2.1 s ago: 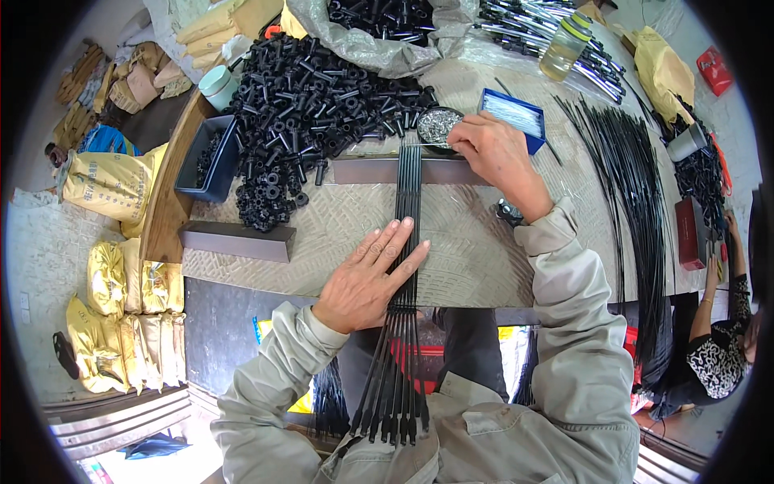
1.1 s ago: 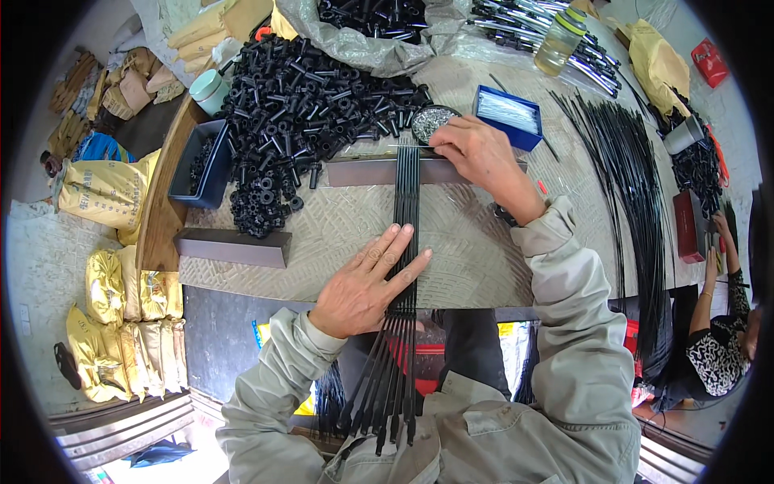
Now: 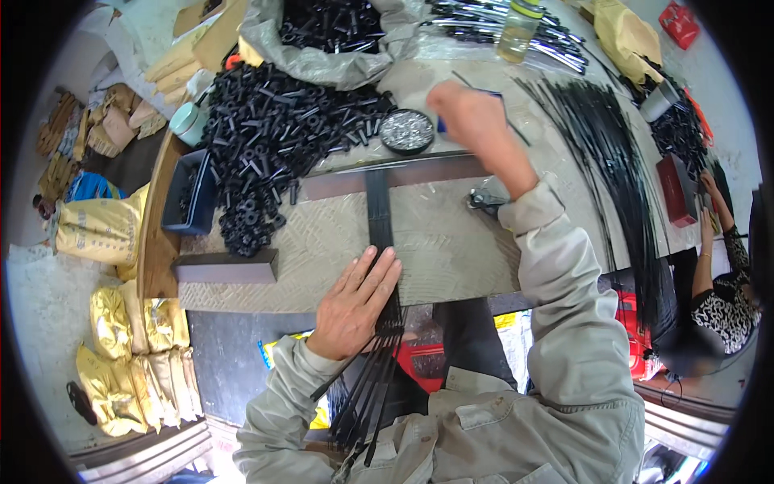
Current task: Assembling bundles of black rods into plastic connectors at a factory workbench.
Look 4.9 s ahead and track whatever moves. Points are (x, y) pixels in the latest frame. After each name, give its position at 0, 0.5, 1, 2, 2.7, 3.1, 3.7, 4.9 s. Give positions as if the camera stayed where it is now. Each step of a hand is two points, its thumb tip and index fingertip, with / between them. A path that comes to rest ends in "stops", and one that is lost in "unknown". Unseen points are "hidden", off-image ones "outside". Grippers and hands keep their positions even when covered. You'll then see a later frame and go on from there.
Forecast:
bundle of black umbrella ribs: (388, 317) (388, 315) (388, 315) (388, 316) (389, 316) (389, 316) (389, 317) (385, 278)
thin silver wire: (423, 116) (387, 155) (383, 166) (375, 165) (373, 163) (373, 163) (376, 165) hidden
right hand: (436, 116)/(431, 114) (422, 132)/(414, 131) (417, 155)/(410, 155) (406, 156)/(400, 156) (407, 155)/(400, 155) (404, 155)/(396, 155) (406, 151)/(408, 150) (498, 142)/(493, 131)

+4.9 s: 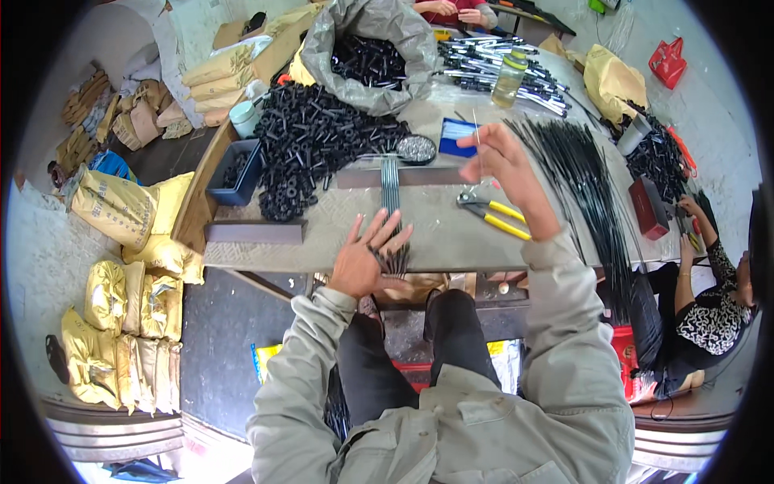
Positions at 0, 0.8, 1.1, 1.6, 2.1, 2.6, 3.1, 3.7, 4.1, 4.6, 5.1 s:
bundle of black umbrella ribs: (393, 248) (395, 265) (399, 268) (398, 255) (398, 257) (397, 264) (394, 268) (409, 290) (486, 373) (402, 333) (432, 332)
thin silver wire: (475, 127) (413, 262) (421, 245) (420, 226) (420, 224) (411, 238) (396, 241) hidden hidden hidden hidden
left hand: (406, 276)/(407, 224) (404, 267)/(413, 250) (410, 260)/(422, 243) (409, 238)/(422, 218) (411, 238)/(423, 219) (416, 263)/(421, 228) (414, 275)/(418, 227) (406, 279)/(416, 245) (417, 336)/(395, 318) (402, 348)/(403, 334) (441, 383)/(438, 370)
right hand: (479, 148)/(477, 142) (431, 265)/(426, 260) (444, 244)/(438, 238) (442, 240)/(430, 227) (445, 237)/(432, 220) (448, 240)/(444, 229) (431, 243)/(412, 218) (476, 354)/(462, 346) (667, 440)/(662, 449) (424, 397)/(419, 393) (427, 372)/(422, 365)

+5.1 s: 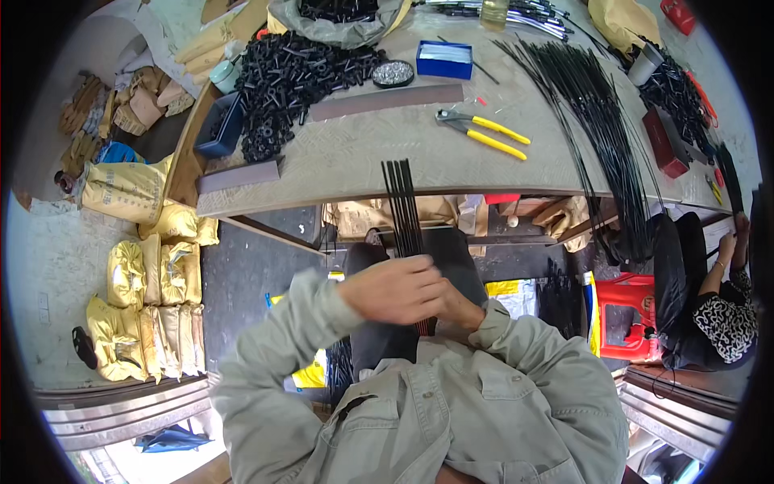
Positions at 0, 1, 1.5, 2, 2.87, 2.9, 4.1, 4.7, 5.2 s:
bundle of black umbrella ribs: (414, 260) (372, 256) (378, 249) (384, 279) (398, 317) (401, 322) (420, 324) (417, 327) (413, 321)
thin silver wire: hidden (367, 238) (376, 227) (375, 227) (388, 226) (391, 232) (430, 259) (427, 254) (417, 249)
short black plastic connector: hidden hidden hidden (344, 19) (388, 173) (397, 187) (401, 236) (400, 247) (393, 242)
black plastic tube connector: hidden hidden hidden (348, 37) (422, 152) (431, 167) (416, 207) stops
left hand: (422, 315)/(416, 299) (375, 245)/(387, 245) (382, 234)/(391, 240) (384, 236)/(395, 243) (387, 242)/(409, 247) (384, 241)/(406, 245) (409, 277)/(404, 253) (410, 270)/(402, 267) (398, 267)/(394, 251)
right hand: (414, 305)/(409, 298) (358, 81)/(346, 79) (356, 13)/(356, 9) (347, 20)/(352, 16) (392, 167)/(385, 158) (399, 178)/(392, 170) (391, 225)/(396, 221) (394, 241)/(399, 230) (392, 235)/(393, 231)

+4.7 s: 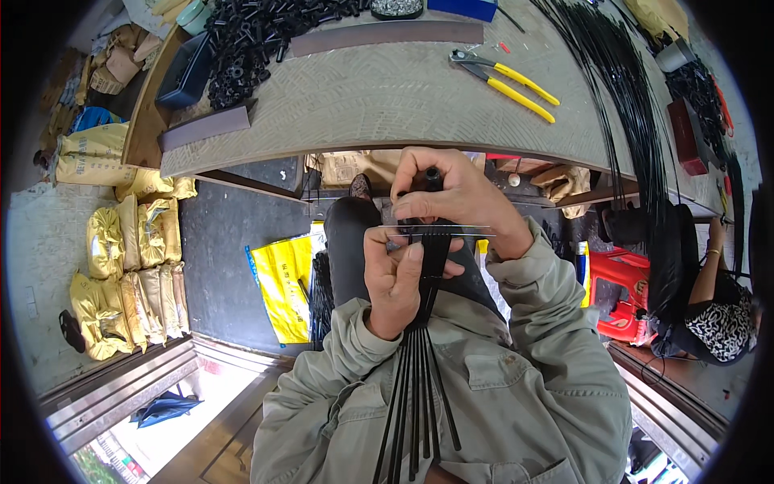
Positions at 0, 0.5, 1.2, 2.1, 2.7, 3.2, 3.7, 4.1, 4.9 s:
bundle of black umbrella ribs: (420, 317) (415, 310) (407, 305) (404, 270) (405, 284) (405, 276) (404, 275) (398, 282) (398, 298)
thin silver wire: (438, 226) (426, 219) (408, 202) (389, 201) (391, 206) (393, 200) (402, 196) (392, 196) (408, 200)
short black plastic connector: (405, 218) (396, 211) (377, 216) (370, 207) (370, 213) (372, 207) (372, 205) (367, 208) (368, 214)
black plastic tube connector: (432, 181) (434, 173) (446, 225) (435, 224) hidden hidden (431, 219) (422, 224) (418, 234)
left hand: (415, 246)/(405, 240) (400, 241)/(395, 219) (389, 226)/(378, 206) (377, 223)/(369, 209) (378, 225)/(371, 208) (376, 222)/(369, 208) (375, 225)/(367, 210) (370, 226)/(360, 210) (364, 227)/(365, 212)
right hand: (398, 211)/(405, 196) (395, 202)/(396, 194) (437, 199)/(428, 186) (421, 197)/(408, 185) (421, 201)/(414, 197) (421, 198)/(414, 198) (405, 212)/(407, 202) (385, 227)/(387, 220) (379, 235)/(384, 217)

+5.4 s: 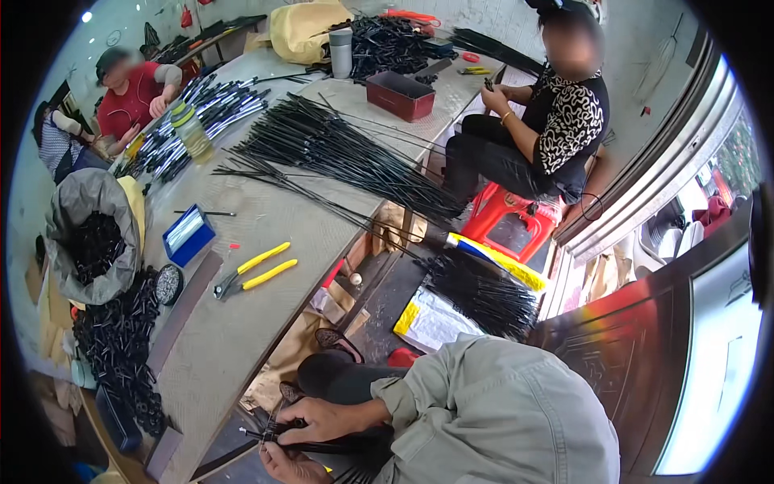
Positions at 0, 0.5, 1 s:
short black plastic connector: (267, 433) (265, 442) (292, 436)
left hand: (262, 445)/(264, 437) (268, 451)/(270, 443) (291, 441)/(284, 429)
right hand: (286, 441)/(282, 432) (286, 446)/(286, 441) (306, 440)/(304, 437)

